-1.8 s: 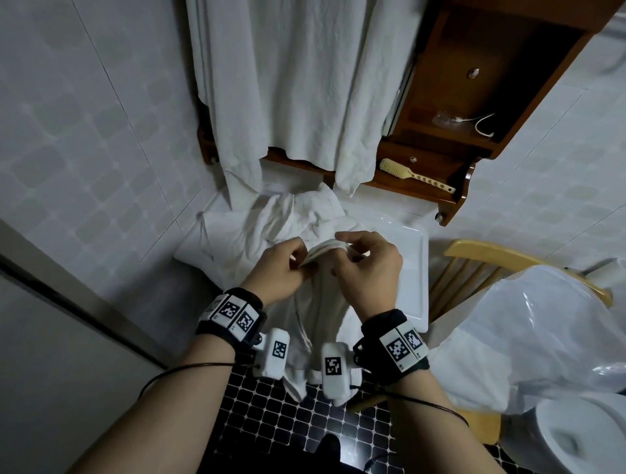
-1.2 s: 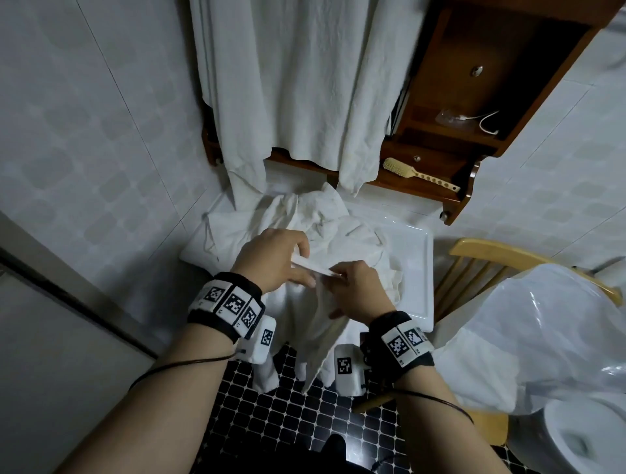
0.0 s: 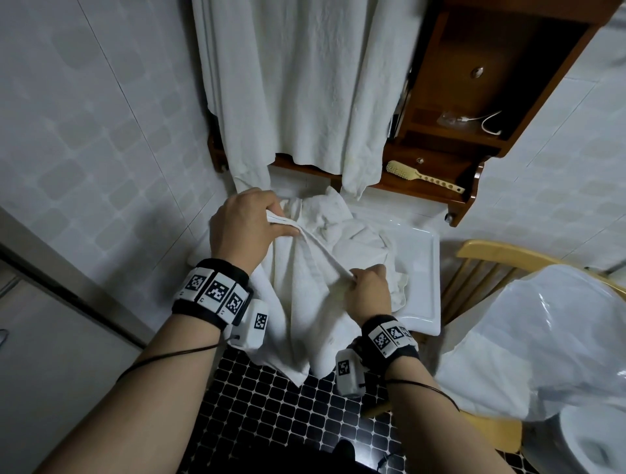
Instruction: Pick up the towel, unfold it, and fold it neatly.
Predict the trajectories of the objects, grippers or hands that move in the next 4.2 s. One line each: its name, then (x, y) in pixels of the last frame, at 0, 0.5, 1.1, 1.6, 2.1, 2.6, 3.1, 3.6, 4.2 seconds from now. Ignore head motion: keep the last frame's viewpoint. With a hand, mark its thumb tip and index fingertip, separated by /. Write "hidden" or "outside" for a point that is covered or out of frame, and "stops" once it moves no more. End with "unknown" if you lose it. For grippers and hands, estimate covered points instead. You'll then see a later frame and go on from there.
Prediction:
white towel: (303, 293) (310, 294) (305, 291) (300, 293) (295, 287) (303, 288) (308, 294) (314, 296) (324, 306)
left hand: (303, 231)/(275, 223) (304, 223)/(276, 218) (304, 217)/(276, 215) (317, 222)/(290, 213) (289, 202)/(264, 203) (261, 202)/(244, 203) (249, 218)/(238, 217) (232, 278)/(229, 272) (297, 266)/(303, 263)
right hand: (355, 285)/(347, 289) (382, 292)/(372, 280) (371, 297)/(356, 291) (328, 313)/(326, 304) (347, 307)/(359, 320) (379, 287)/(384, 310) (391, 288)/(387, 285) (370, 220)/(374, 217) (319, 228)/(323, 224)

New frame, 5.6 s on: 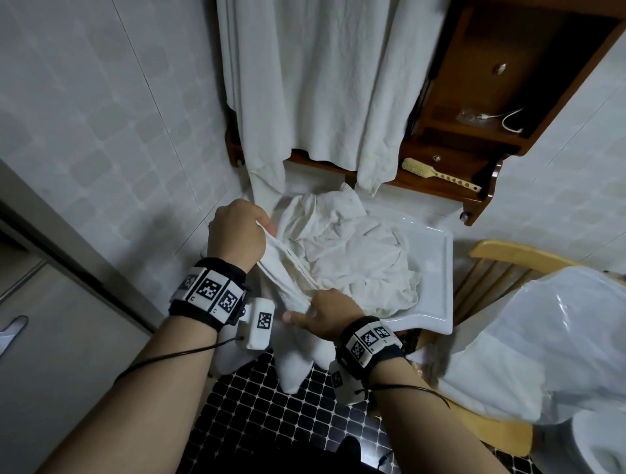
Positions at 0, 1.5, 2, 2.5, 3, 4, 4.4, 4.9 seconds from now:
white towel: (289, 303) (315, 305) (323, 337) (328, 351) (328, 348) (322, 340) (320, 324) (331, 313)
left hand: (238, 230)/(271, 231) (244, 257)/(258, 246) (327, 309)/(328, 276) (336, 305)/(330, 296) (315, 324)/(314, 322) (340, 305)/(342, 293) (311, 323)/(309, 295) (308, 312)/(307, 278)
right hand: (282, 314)/(305, 304) (340, 278)/(357, 273) (313, 279)/(331, 280) (356, 320)/(350, 309) (375, 345)/(369, 346) (333, 314)/(329, 302) (349, 291)/(332, 287) (364, 276)/(345, 265)

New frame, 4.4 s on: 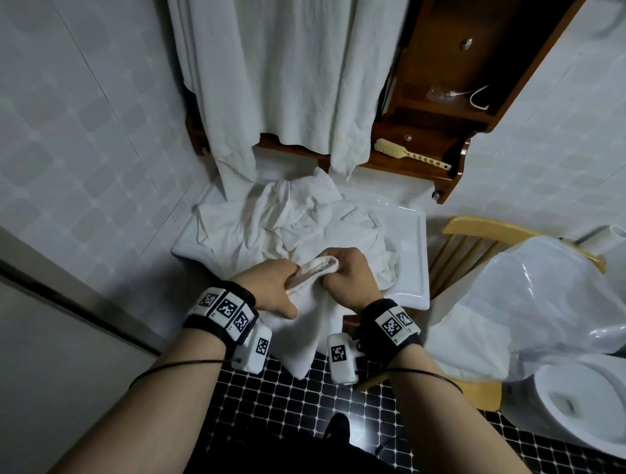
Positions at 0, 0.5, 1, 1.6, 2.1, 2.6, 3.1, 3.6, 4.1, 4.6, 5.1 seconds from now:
white towel: (305, 315) (315, 303) (320, 294) (318, 298) (283, 326) (279, 289) (248, 270) (263, 231) (288, 242) (317, 246) (305, 267)
left hand: (295, 314)/(292, 287) (291, 303)/(288, 269) (290, 290)/(272, 262) (296, 258)/(288, 256) (303, 285)/(296, 294) (259, 272)/(252, 246) (247, 222)/(235, 197) (230, 167)/(219, 157) (227, 140)/(230, 167) (248, 172)/(283, 193) (254, 191)/(249, 185)
right hand: (332, 280)/(315, 276) (346, 262)/(326, 253) (354, 253)/(340, 243) (364, 242)/(376, 247) (301, 274)/(294, 280) (297, 249)/(289, 250) (301, 230)/(307, 231) (317, 185)/(322, 199) (338, 179)/(326, 194) (382, 160)/(363, 181) (374, 218)/(385, 225)

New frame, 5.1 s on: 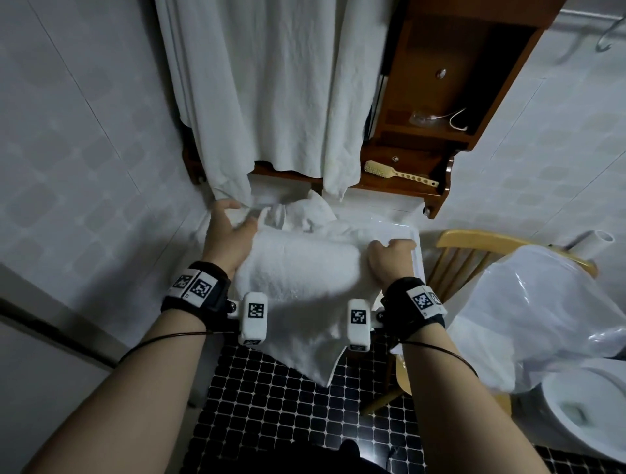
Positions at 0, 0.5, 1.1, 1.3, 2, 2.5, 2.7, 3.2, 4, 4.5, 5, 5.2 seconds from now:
white towel: (305, 288) (316, 309) (299, 276) (294, 274) (321, 278) (313, 313) (301, 320) (320, 296) (313, 285) (342, 253) (335, 235) (331, 230)
left hand: (253, 217)/(247, 212) (281, 280)/(276, 247) (265, 203)/(265, 226) (250, 191)/(245, 227) (257, 226)/(276, 248) (268, 240)/(268, 239) (264, 236)/(269, 247) (281, 281)/(284, 235) (265, 215)/(269, 232) (314, 244)/(311, 284) (328, 225)/(332, 229) (344, 227)/(320, 228)
right hand: (369, 236)/(380, 242) (387, 243)/(381, 242) (347, 265)/(361, 246) (350, 268)/(353, 250) (359, 228)/(357, 237) (361, 269)/(372, 260) (340, 305)/(348, 266) (361, 271)/(356, 262) (353, 283)/(361, 262) (356, 256)/(367, 239) (363, 260)/(367, 258) (380, 274)/(407, 239)

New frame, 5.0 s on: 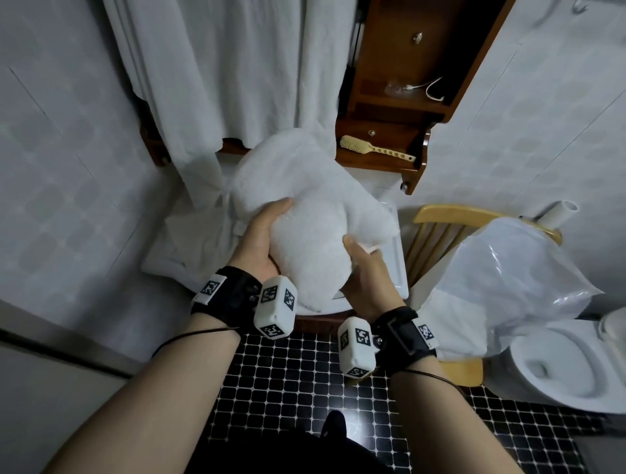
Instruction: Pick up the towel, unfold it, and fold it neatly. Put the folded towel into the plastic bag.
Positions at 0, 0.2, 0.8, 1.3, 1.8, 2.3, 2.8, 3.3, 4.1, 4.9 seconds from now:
white towel: (308, 215) (304, 210) (441, 194) (599, 178) (584, 228) (502, 266) (457, 296) (450, 304) (460, 312) (460, 312)
clear plastic bag: (501, 286) (501, 286) (501, 286) (513, 273) (493, 303) (511, 281) (503, 279) (493, 289) (496, 293) (505, 299)
left hand: (300, 204)/(305, 209) (317, 206)/(293, 208) (462, 243)/(444, 227) (543, 193)/(553, 208) (493, 245)/(485, 258) (493, 248)/(499, 241) (482, 254)/(486, 243) (469, 246)/(477, 237) (499, 235)/(502, 242) (300, 235)/(297, 212)
right hand: (338, 240)/(344, 237) (357, 253)/(383, 216) (418, 247)/(468, 210) (582, 204)/(609, 188) (607, 243)/(601, 250) (525, 283)/(511, 272) (480, 307)/(465, 295) (460, 328)/(448, 321) (499, 254)/(496, 262) (354, 232)/(346, 214)

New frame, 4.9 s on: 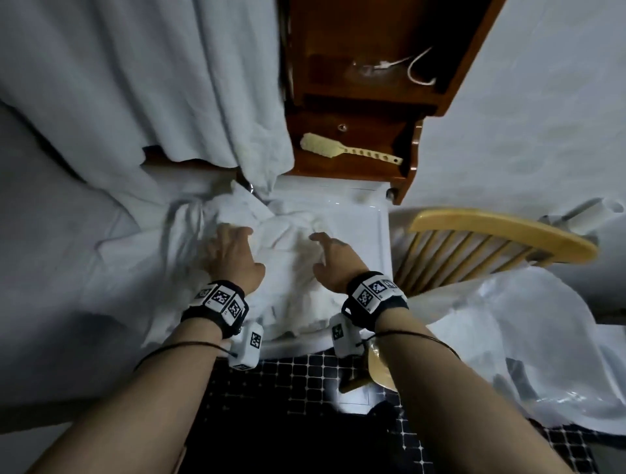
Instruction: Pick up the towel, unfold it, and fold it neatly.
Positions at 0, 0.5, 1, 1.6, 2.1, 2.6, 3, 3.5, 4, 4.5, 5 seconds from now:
white towel: (284, 259) (268, 263) (274, 243) (376, 353) (326, 374) (311, 377) (230, 403) (216, 421) (200, 470) (222, 411) (206, 451)
left hand: (254, 271)/(251, 239) (241, 296)/(241, 262) (236, 248)/(245, 247) (316, 340)/(324, 322) (301, 405)/(317, 389) (235, 369)/(244, 337) (5, 298)/(7, 266) (116, 321)/(116, 319) (188, 418)/(183, 363) (119, 330)/(138, 334) (197, 446)/(206, 367)
right hand: (322, 268)/(315, 241) (287, 276)/(289, 268) (333, 168)/(317, 200) (467, 329)/(446, 348) (328, 403)/(337, 377) (384, 386)/(404, 398) (354, 358)/(358, 349) (284, 355)/(297, 335) (210, 392)/(234, 421) (272, 334)/(286, 369) (216, 375)/(212, 371)

